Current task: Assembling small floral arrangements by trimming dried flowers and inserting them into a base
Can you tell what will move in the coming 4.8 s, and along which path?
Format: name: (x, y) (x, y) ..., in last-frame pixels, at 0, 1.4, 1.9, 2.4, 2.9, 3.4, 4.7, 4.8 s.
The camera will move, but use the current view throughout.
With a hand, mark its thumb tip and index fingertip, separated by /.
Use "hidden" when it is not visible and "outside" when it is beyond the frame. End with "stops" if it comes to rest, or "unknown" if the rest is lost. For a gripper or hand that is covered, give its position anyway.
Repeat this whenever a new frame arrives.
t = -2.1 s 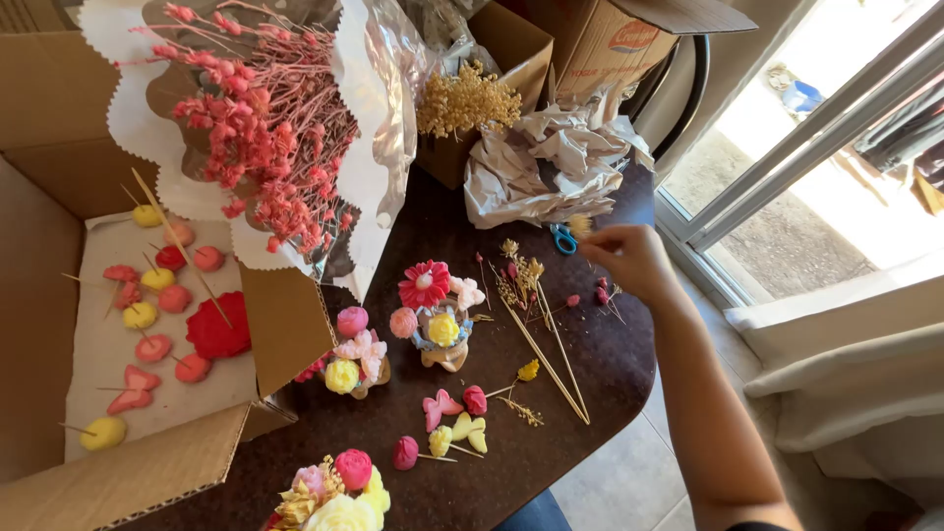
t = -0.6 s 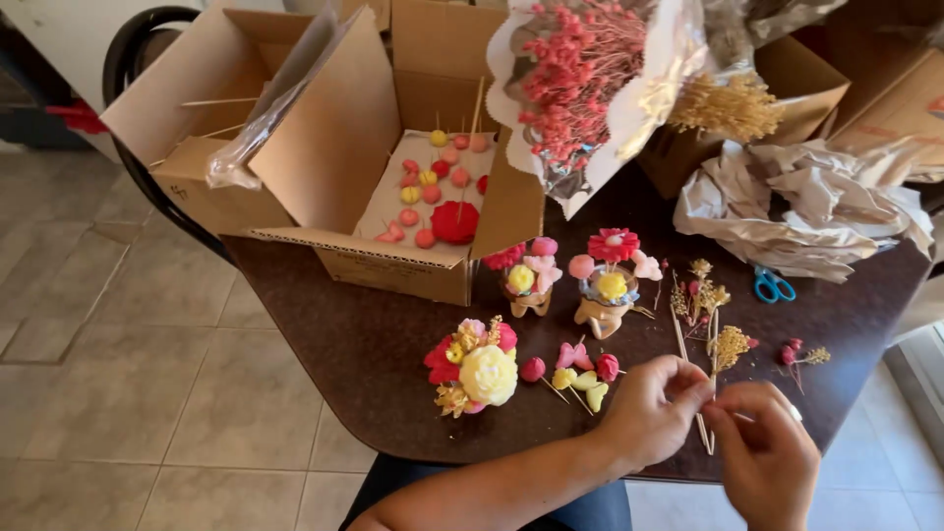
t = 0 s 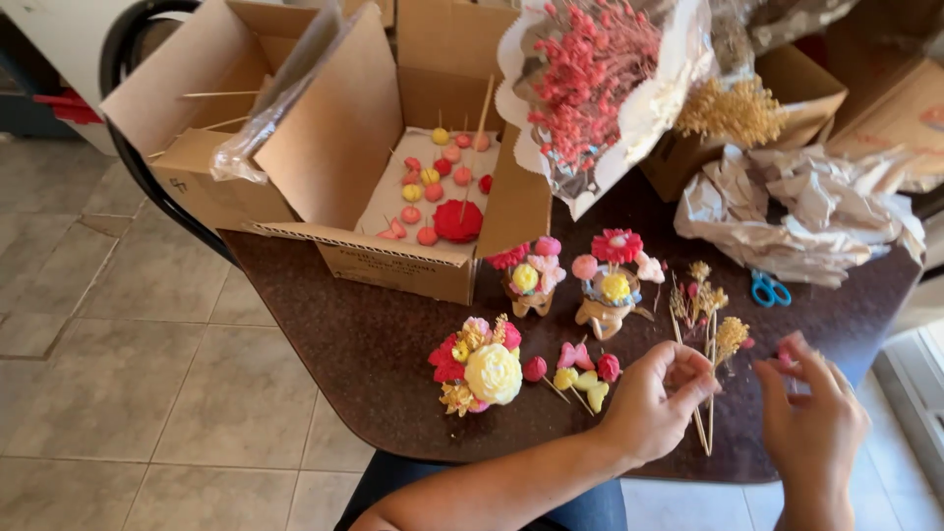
fluffy golden dried flower sprig: (729, 341) (759, 377) (777, 409) (695, 366) (719, 356) (744, 373) (769, 399) (766, 383)
blue-handled scissors: (767, 288) (767, 288) (767, 288) (770, 291) (809, 323) (777, 492) (719, 457) (738, 435)
left hand: (717, 382)/(711, 374) (736, 419)/(720, 407) (733, 458)/(732, 449) (715, 431)/(681, 411) (712, 414)/(701, 395) (729, 424)/(722, 416) (743, 400)/(743, 403) (739, 388)/(741, 393)
right hand: (764, 365)/(787, 339) (765, 411)/(753, 398) (735, 427)/(725, 419) (792, 300)/(792, 298) (819, 342)/(841, 342) (774, 515)/(797, 524) (724, 480)/(754, 484) (742, 462)/(771, 465)

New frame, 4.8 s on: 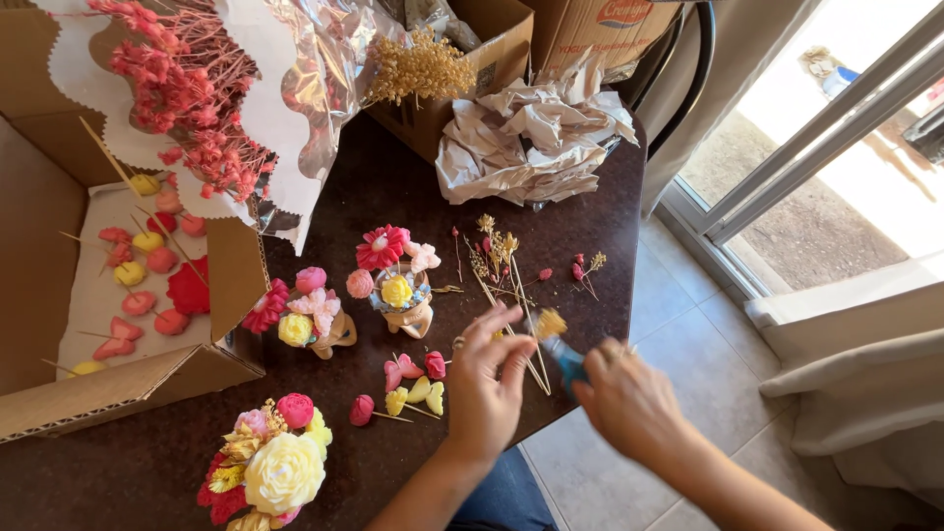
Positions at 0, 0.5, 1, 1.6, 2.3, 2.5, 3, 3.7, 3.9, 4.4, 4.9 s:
fluffy golden dried flower sprig: (549, 324) (524, 323) (567, 327) (552, 325) (579, 325) (583, 327) (561, 342) (566, 338) (574, 338) (638, 331) (628, 378)
blue-handled scissors: (565, 358) (564, 319) stops
left hand: (529, 342)/(534, 343) (525, 372)/(520, 362) (535, 371)/(542, 359) (536, 370)/(534, 369) (531, 357)/(527, 357) (542, 369)/(536, 352) (509, 388)/(512, 367) (529, 368)/(528, 371) (544, 368)/(533, 368) (547, 368)/(533, 370) (580, 399)/(589, 396)
right hand: (573, 385)/(594, 374) (566, 335)/(565, 337) (547, 354)/(547, 363) (540, 359)/(533, 371) (553, 356)/(550, 361) (554, 356)/(553, 357) (541, 366)/(547, 368) (551, 364)/(541, 359) (554, 362)/(543, 358) (604, 356)/(596, 362) (593, 388)/(592, 393)

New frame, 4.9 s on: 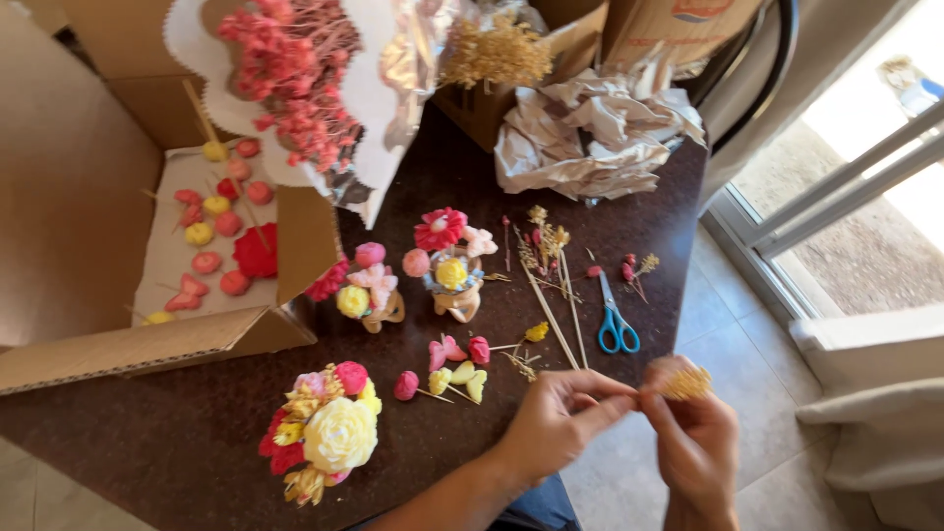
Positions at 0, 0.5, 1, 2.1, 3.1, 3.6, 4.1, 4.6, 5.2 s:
fluffy golden dried flower sprig: (684, 385) (681, 404) (645, 404) (405, 422) (351, 445) (319, 457) (348, 447) (356, 453) (336, 485)
flower arrangement with large cream rose: (325, 431) (325, 431) (325, 431) (280, 426) (297, 435) (289, 433) (294, 431) (298, 436) (290, 442)
left hand: (632, 400)/(641, 399) (631, 399)/(624, 411) outside (342, 451)/(314, 426) (338, 462)/(294, 429) (343, 457)/(295, 435) (343, 456)/(293, 433) (341, 464)/(298, 445) (326, 478)/(283, 408)
right hand: (647, 391)/(645, 396) (643, 405)/(641, 406) (610, 419)/(607, 413) (372, 452)/(377, 445) (317, 465)/(360, 488) (335, 450)/(331, 445) (342, 457)/(370, 460) (331, 451)/(344, 451) (375, 444)/(380, 442)

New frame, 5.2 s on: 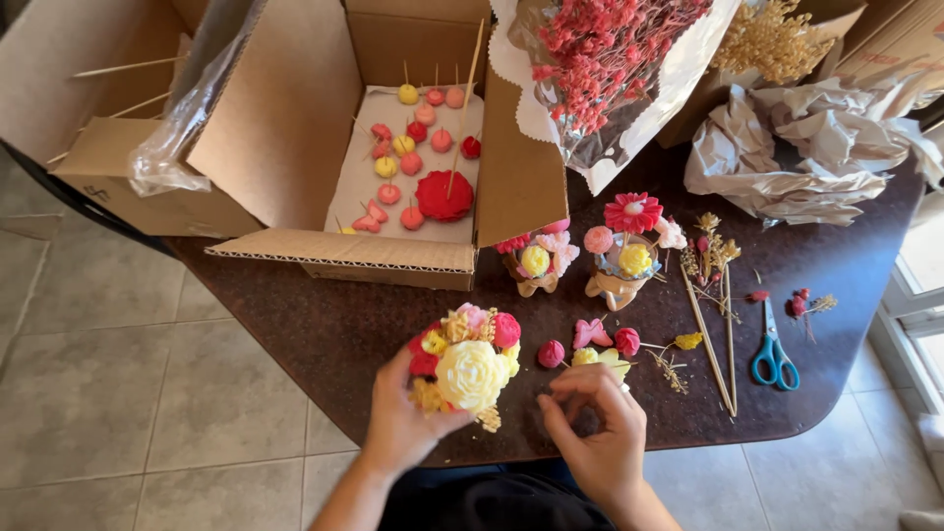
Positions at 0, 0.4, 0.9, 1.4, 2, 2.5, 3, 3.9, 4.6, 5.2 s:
fluffy golden dried flower sprig: (488, 419) (485, 422) (477, 422) (492, 415) (497, 417) (523, 416) hidden hidden hidden hidden
flower arrangement with large cream rose: (466, 367) (482, 369) (481, 370) (482, 369) (486, 368) (497, 366) (664, 325) (667, 299) (538, 368) (481, 367)
left hand: (482, 409)/(450, 336) (479, 407)/(473, 331) (464, 413)/(450, 341) (473, 400)/(449, 341) (478, 405)/(454, 341) (495, 400)/(478, 328) (670, 408)/(612, 313) (700, 428)/(647, 354) (559, 466)/(545, 383) (493, 417)/(466, 347)
right hand: (543, 393)/(552, 392) (523, 406)/(534, 369) (508, 410)/(512, 362) (516, 411)/(523, 372) (521, 423)/(531, 375) (496, 434)/(512, 386) (597, 356)/(636, 327) (629, 409)/(611, 370) (574, 406)/(535, 374) (511, 398)/(500, 377)

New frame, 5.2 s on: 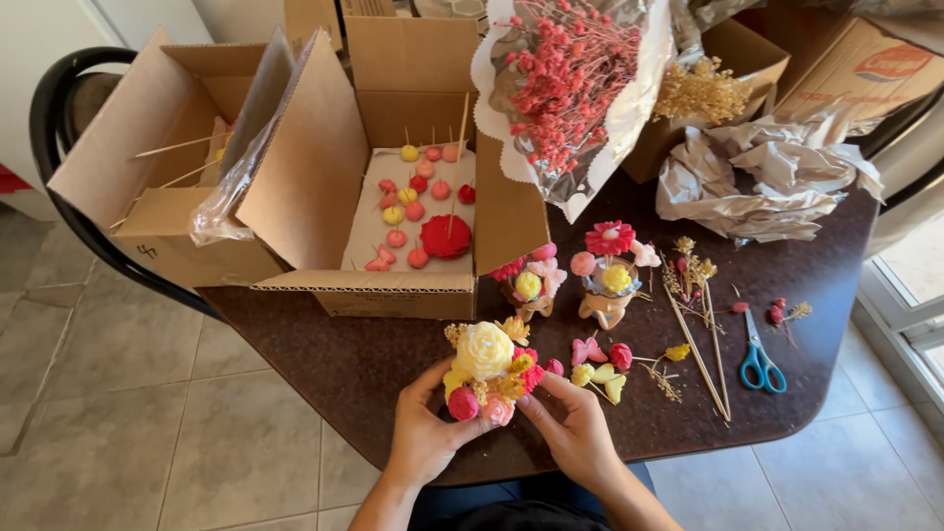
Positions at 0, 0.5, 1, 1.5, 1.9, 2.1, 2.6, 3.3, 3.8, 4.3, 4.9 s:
flower arrangement with large cream rose: (488, 373) (474, 373) (471, 369) (472, 367) (470, 366) (470, 366) (472, 367) (474, 369) (629, 328) (590, 346) (433, 383)
left hand: (502, 418)/(474, 359) (496, 421)/(468, 363) (481, 424)/(437, 315) (482, 424)/(443, 317) (467, 440)/(416, 319) (466, 445)/(406, 332) (499, 436)/(455, 341) (476, 446)/(409, 349) (432, 403)/(424, 364) (598, 453)/(531, 376) (414, 431)/(391, 377)
right hand: (516, 398)/(505, 381) (528, 388)/(520, 356) (519, 374)/(515, 350) (518, 378)/(519, 324) (529, 390)/(538, 328) (513, 417)/(523, 356) (495, 425)/(510, 368) (467, 414)/(488, 366) (610, 389)/(626, 330) (565, 411)/(578, 343) (429, 435)/(449, 370)

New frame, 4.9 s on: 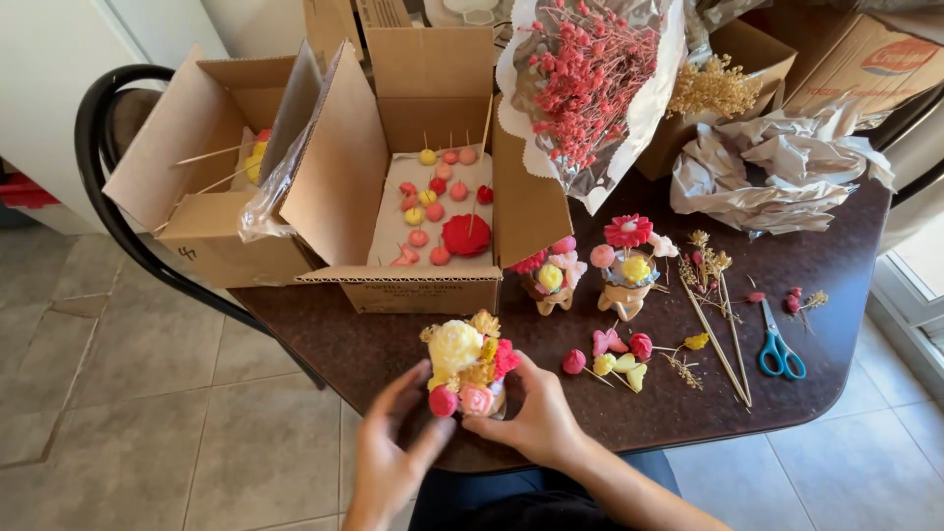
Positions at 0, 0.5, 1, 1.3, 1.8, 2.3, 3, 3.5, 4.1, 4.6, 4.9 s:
flower arrangement with large cream rose: (468, 369) (424, 350) (412, 337) stops
small arrangement with red daisy and pink butterfly: (552, 274) (552, 274) (552, 274) (552, 274) (552, 274) (559, 263) (525, 360) (533, 357) stops
left hand: (450, 415)/(425, 366) (449, 384)/(426, 360) (437, 378)/(423, 343) (396, 406)/(366, 386) (574, 317)/(520, 271) (591, 278)/(555, 258) (557, 383)/(528, 349) (564, 378)/(529, 335) (559, 392)/(520, 338) (558, 387)/(528, 331) (553, 388)/(519, 336)
right hand: (464, 419)/(481, 358) (472, 428)/(486, 351) (566, 413)/(573, 358) (695, 378)/(710, 355) (704, 368)/(701, 368) (698, 373)/(699, 371) (692, 375)/(692, 374) (686, 369)/(687, 370) (835, 358)/(827, 356) (689, 365)/(704, 356) (706, 365)/(711, 364)

